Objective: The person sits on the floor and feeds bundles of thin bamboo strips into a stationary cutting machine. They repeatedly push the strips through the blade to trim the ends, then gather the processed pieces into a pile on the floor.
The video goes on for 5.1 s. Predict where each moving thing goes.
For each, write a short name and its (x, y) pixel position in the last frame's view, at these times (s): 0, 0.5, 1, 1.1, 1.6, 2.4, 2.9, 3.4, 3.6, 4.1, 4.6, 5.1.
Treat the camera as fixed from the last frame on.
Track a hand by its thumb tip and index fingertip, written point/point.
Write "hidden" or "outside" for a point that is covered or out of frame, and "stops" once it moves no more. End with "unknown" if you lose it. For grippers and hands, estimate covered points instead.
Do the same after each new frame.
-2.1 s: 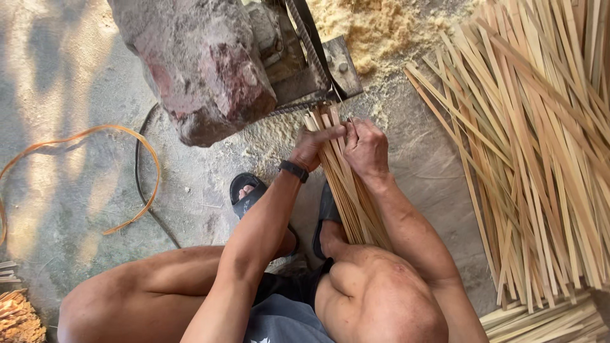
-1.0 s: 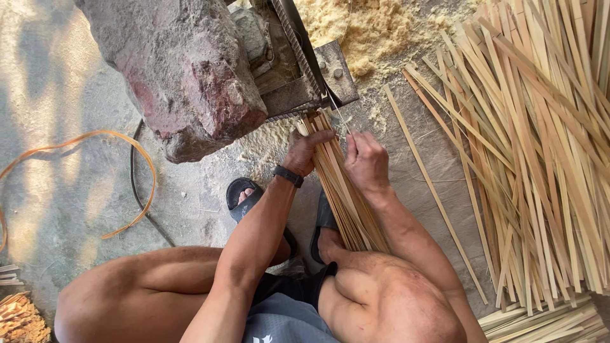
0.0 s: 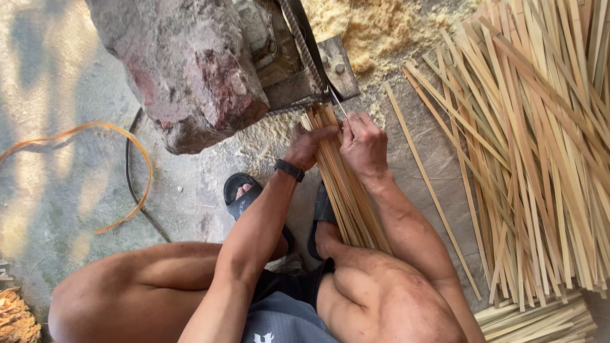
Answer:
thin tan bamboo strip: (378, 179) (398, 216) (388, 207) (390, 206) (397, 200) (409, 198) (418, 197) stops
thin tan bamboo strip: hidden hidden hidden hidden hidden hidden (389, 185) (397, 207) (400, 195) (377, 179) hidden hidden
right hand: (346, 123)/(346, 116) (356, 170)/(357, 164) (360, 168)/(361, 161) (362, 166)/(363, 158) (362, 143)/(362, 137) (364, 157)/(370, 148) (357, 136)/(356, 132) (361, 161)/(367, 148) (365, 146)/(365, 136) (341, 115)/(343, 110) (362, 154)/(363, 141) (342, 119)/(341, 124)

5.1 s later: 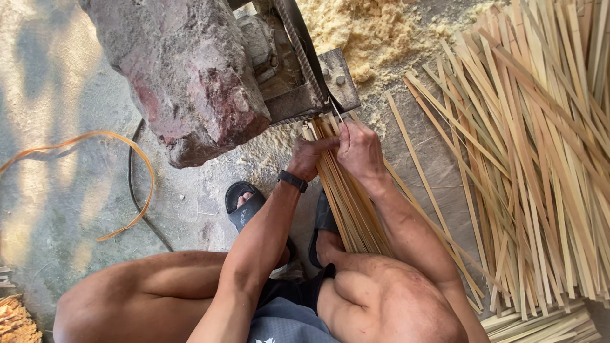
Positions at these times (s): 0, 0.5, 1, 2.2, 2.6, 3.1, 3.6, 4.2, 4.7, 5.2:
right hand: (343, 129)/(342, 134) (351, 144)/(353, 134) (364, 169)/(368, 161) (357, 144)/(357, 143) (361, 156)/(359, 152) (343, 129)/(341, 130) (362, 156)/(363, 147) (352, 176)/(359, 165) (345, 131)/(345, 127) (358, 163)/(357, 155)

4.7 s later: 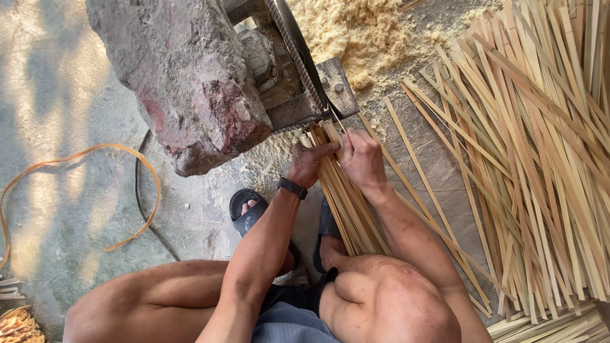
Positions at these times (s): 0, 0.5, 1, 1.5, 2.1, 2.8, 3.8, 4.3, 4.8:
right hand: (345, 136)/(345, 132) (358, 167)/(357, 159) (352, 146)/(350, 140) (351, 145)/(352, 138) (366, 178)/(367, 169) (345, 142)/(341, 149) (362, 161)/(358, 160) (365, 160)/(364, 155) (347, 139)/(348, 139)

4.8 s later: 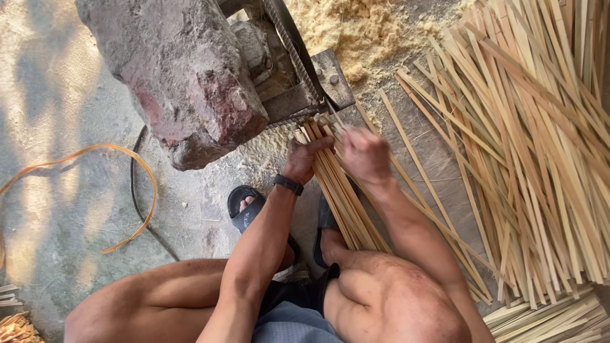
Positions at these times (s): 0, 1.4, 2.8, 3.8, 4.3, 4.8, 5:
left hand: (329, 139)/(328, 132) (337, 140)/(344, 141) (328, 153)/(337, 121) (338, 144)/(338, 137) (335, 146)/(337, 139) (335, 139)/(337, 135) (336, 135)/(337, 134)
right hand: (343, 133)/(345, 132) (340, 127)/(341, 122) (362, 177)/(364, 168) (358, 177)/(365, 165) (360, 176)/(362, 168) (351, 139)/(351, 130) (342, 131)/(343, 121)

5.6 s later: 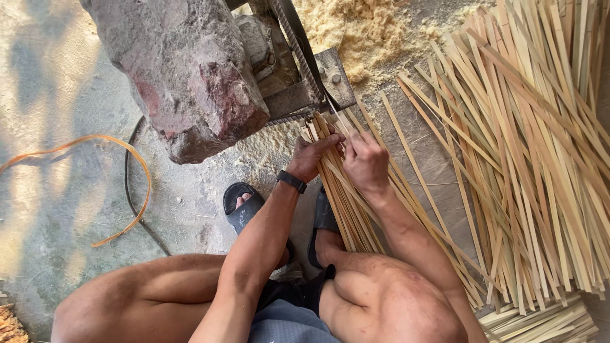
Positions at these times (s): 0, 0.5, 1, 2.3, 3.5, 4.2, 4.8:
left hand: (335, 137)/(336, 130) (338, 134)/(339, 132) (333, 147)/(333, 144) (329, 151)/(341, 137) (334, 143)/(336, 140) (335, 144)/(338, 132) (339, 144)/(340, 134)
right hand: (349, 138)/(349, 131) (359, 185)/(368, 169) (359, 156)/(359, 144) (363, 158)/(364, 150) (341, 127)/(341, 119) (350, 138)/(350, 131) (359, 173)/(359, 167)

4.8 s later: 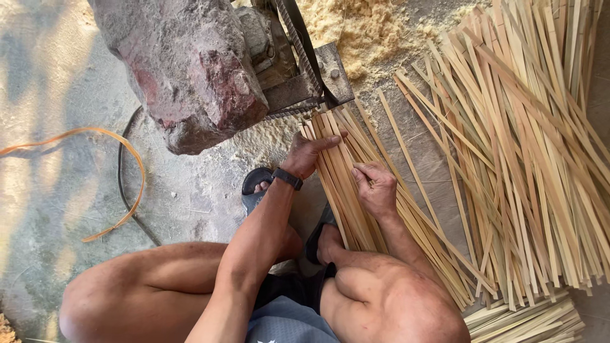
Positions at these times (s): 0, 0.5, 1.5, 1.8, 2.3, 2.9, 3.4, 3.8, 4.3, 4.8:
right hand: (354, 168)/(355, 162) (355, 163)/(356, 157) (352, 162)/(357, 151) (341, 129)/(342, 120) (353, 161)/(357, 149) (339, 124)/(339, 119) (351, 155)/(352, 146) (336, 124)/(338, 116) (346, 139)/(347, 130) (363, 163)/(373, 150)

